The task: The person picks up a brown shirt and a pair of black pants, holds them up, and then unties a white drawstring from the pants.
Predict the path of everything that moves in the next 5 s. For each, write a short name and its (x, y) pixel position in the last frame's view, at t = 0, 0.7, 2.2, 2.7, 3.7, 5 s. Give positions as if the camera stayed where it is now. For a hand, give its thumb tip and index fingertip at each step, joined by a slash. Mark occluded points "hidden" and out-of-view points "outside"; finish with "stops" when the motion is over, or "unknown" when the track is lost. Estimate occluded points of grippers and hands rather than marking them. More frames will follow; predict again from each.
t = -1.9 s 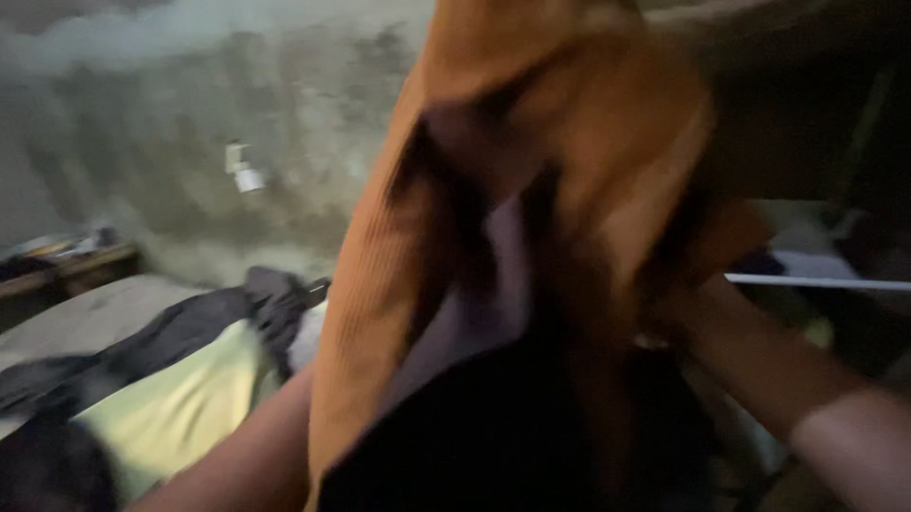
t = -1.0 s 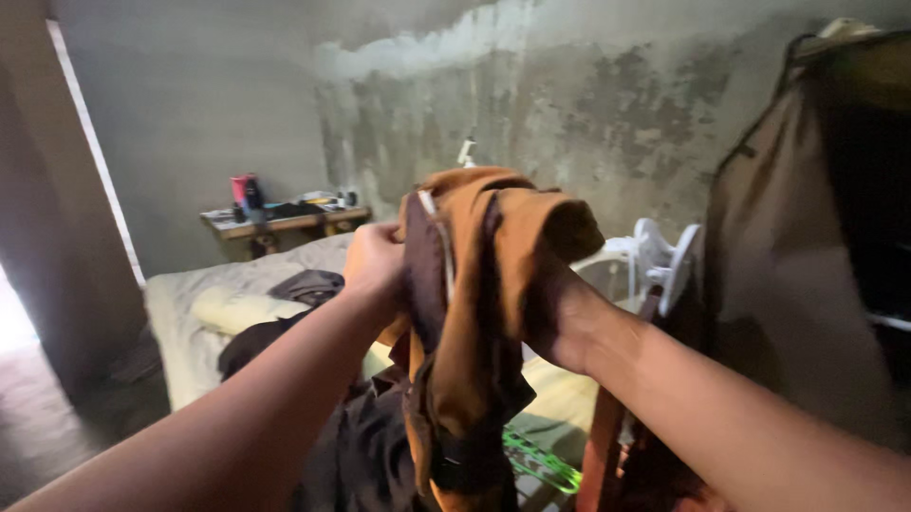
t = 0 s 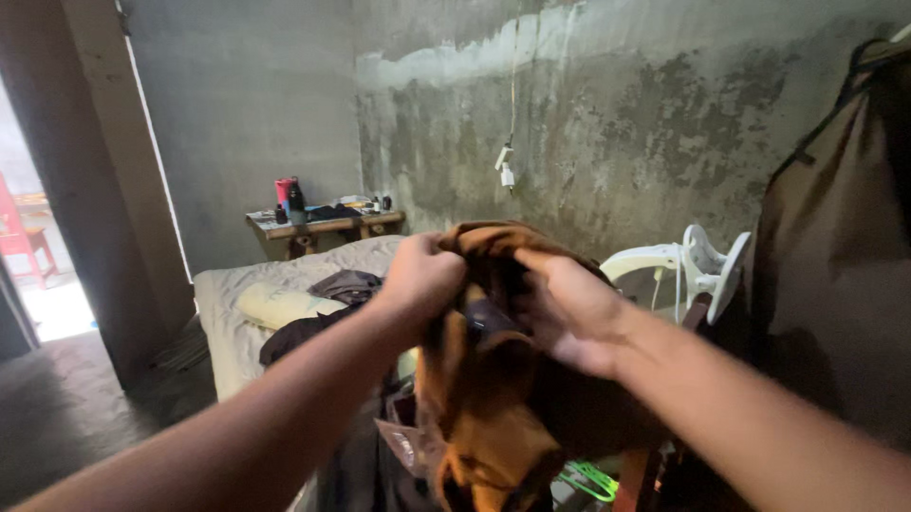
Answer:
brown shirt with dark lining: (491, 363) (450, 311) (556, 361) (523, 339) (392, 311) (334, 342)
left hand: (460, 267)/(479, 253) (415, 200)/(432, 208) (550, 285)/(541, 258) (418, 164)/(446, 160) (398, 293)/(416, 280) (275, 306)/(312, 303)
right hand: (520, 243)/(478, 263) (514, 193)/(454, 231) (572, 304)/(558, 270) (527, 255)/(511, 270) (414, 206)/(390, 224) (433, 260)/(386, 304)

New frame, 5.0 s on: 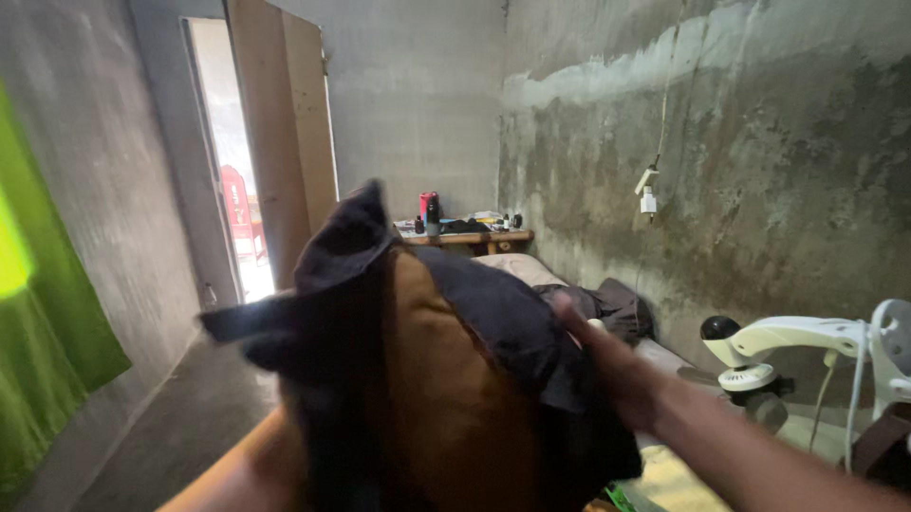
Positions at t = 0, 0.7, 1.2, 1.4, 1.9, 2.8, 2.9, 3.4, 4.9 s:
brown shirt with dark lining: (441, 363) (500, 393) (497, 435) (493, 459) (494, 503) outside (514, 490) (498, 466) (498, 466)
left hand: (388, 320)/(423, 322) (374, 267)/(423, 299) (439, 365)/(459, 371) (429, 371)/(448, 377) (446, 402)/(449, 409) (417, 421)/(411, 374) (412, 370)/(429, 335) (490, 295)/(480, 301) outside
right hand: (557, 298)/(497, 337) (569, 277)/(551, 289) (540, 330)/(516, 359) (559, 354)/(530, 379) (534, 425)/(517, 421) (517, 430)/(525, 374) (576, 370)/(566, 326) (560, 317)/(568, 320) outside

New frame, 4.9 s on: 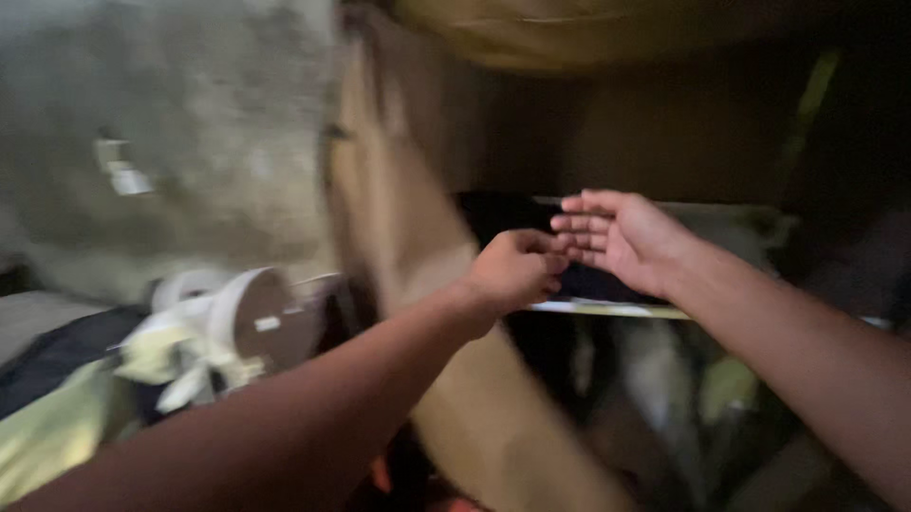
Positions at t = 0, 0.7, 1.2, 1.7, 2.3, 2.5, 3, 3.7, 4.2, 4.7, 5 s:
black pants with white drawstring: (591, 277) (630, 249) (637, 229) (677, 222) (530, 249) (465, 235) (170, 413) hidden outside hidden hidden
left hand: (561, 259)/(565, 259) (594, 241)/(609, 261) (597, 201)/(618, 205) (603, 173)/(630, 174) (441, 237)/(484, 231) (369, 239)/(412, 238) outside/(87, 494) unknown
right hand: (591, 190)/(568, 203) (685, 250)/(669, 259) (693, 230)/(671, 245) (785, 174)/(708, 201) (549, 179)/(515, 189) (498, 158)/(457, 158) (201, 248)/(138, 276) outside outside unknown

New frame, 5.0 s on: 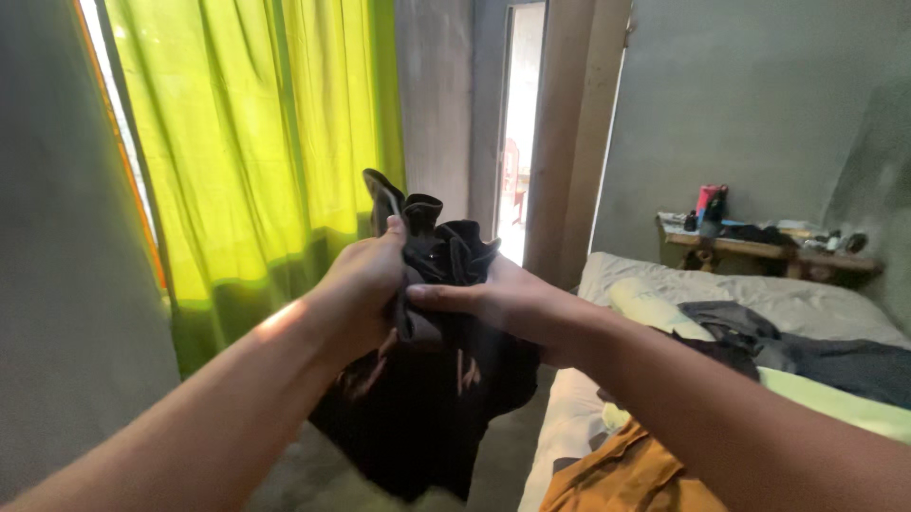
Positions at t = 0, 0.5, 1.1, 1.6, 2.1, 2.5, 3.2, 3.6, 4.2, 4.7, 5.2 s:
black pants with white drawstring: (427, 348) (504, 342) (463, 331) (431, 342) (409, 339) (432, 334) (536, 357) (502, 368) (460, 353) (529, 330) (571, 342)
left hand: (391, 219)/(432, 255) (502, 253)/(504, 260) (408, 221)/(414, 213) (411, 200)/(449, 226) (363, 186)/(366, 206) (287, 230)/(287, 241) (451, 358)/(456, 362) (371, 313)/(345, 321) (501, 163)/(523, 195) (485, 332)/(503, 288) (369, 340)/(382, 337)
right hand: (417, 296)/(424, 281) (526, 245)/(512, 261) (559, 227)/(561, 249) (434, 253)/(449, 237) (439, 201)/(428, 229) (524, 177)/(511, 206) (642, 140)/(626, 156) (655, 202)/(642, 225) (477, 218)/(469, 192) (543, 187)/(539, 178) (712, 172)/(710, 163)

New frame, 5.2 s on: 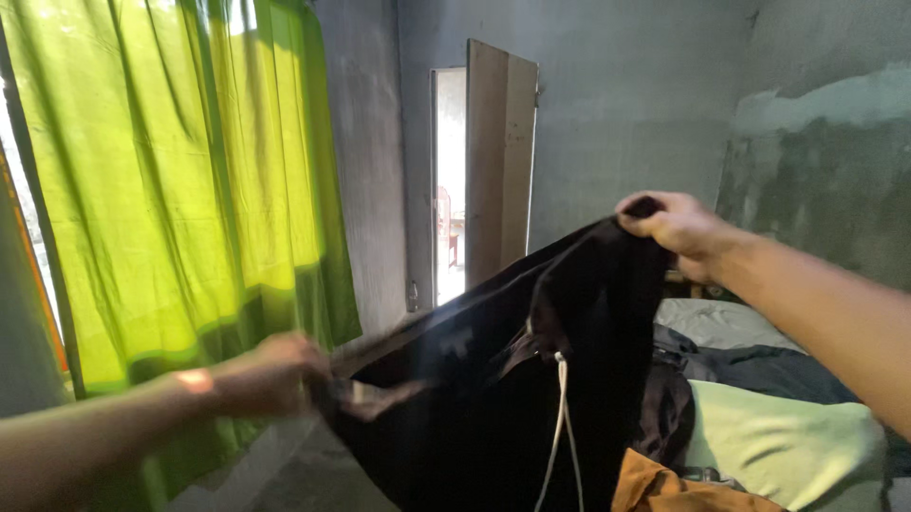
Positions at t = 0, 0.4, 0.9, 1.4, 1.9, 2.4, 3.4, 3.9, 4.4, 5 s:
black pants with white drawstring: (512, 384) (473, 359) (451, 335) (448, 376) (442, 439) (419, 442) (512, 334) (514, 353) (487, 351) (505, 345)
left hand: (309, 405)/(324, 400) (311, 251)/(303, 232) (313, 201)/(311, 197) (311, 254)/(315, 246) (334, 310)/(334, 315) (440, 259)/(445, 272) (434, 216)/(435, 220) (532, 224)/(503, 214) (421, 222)/(438, 217) (356, 219)/(349, 222)
right hand: (615, 221)/(612, 213) (633, 230)/(630, 219) (599, 207)/(592, 205) (587, 226)/(583, 226) (560, 279)/(559, 275) (426, 243)/(427, 277) (611, 189)/(593, 178) (545, 190)/(571, 170) (577, 178)/(559, 179) (713, 151)/(700, 148)

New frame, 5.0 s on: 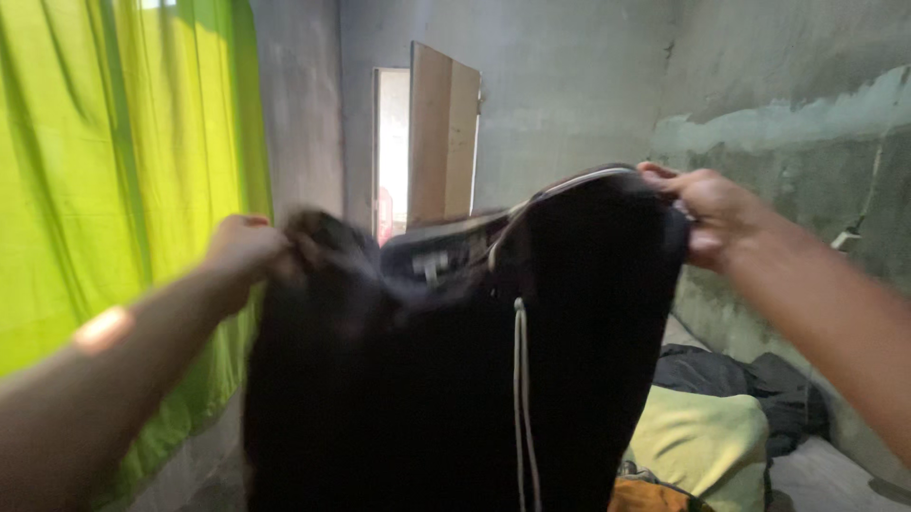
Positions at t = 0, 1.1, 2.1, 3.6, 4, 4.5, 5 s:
black pants with white drawstring: (455, 356) (611, 430) outside outside outside (596, 507) (584, 486)
left hand: (300, 224)/(292, 226) (534, 323)/(570, 347) (490, 416)/(500, 423) outside outside (494, 424)/(502, 443) (546, 347)/(554, 358)
right hand: (651, 170)/(641, 166) (645, 281)/(633, 277) (546, 400)/(516, 425) (649, 326)/(645, 347) (653, 314)/(641, 335) (644, 317)/(629, 338) (626, 311)/(584, 320)

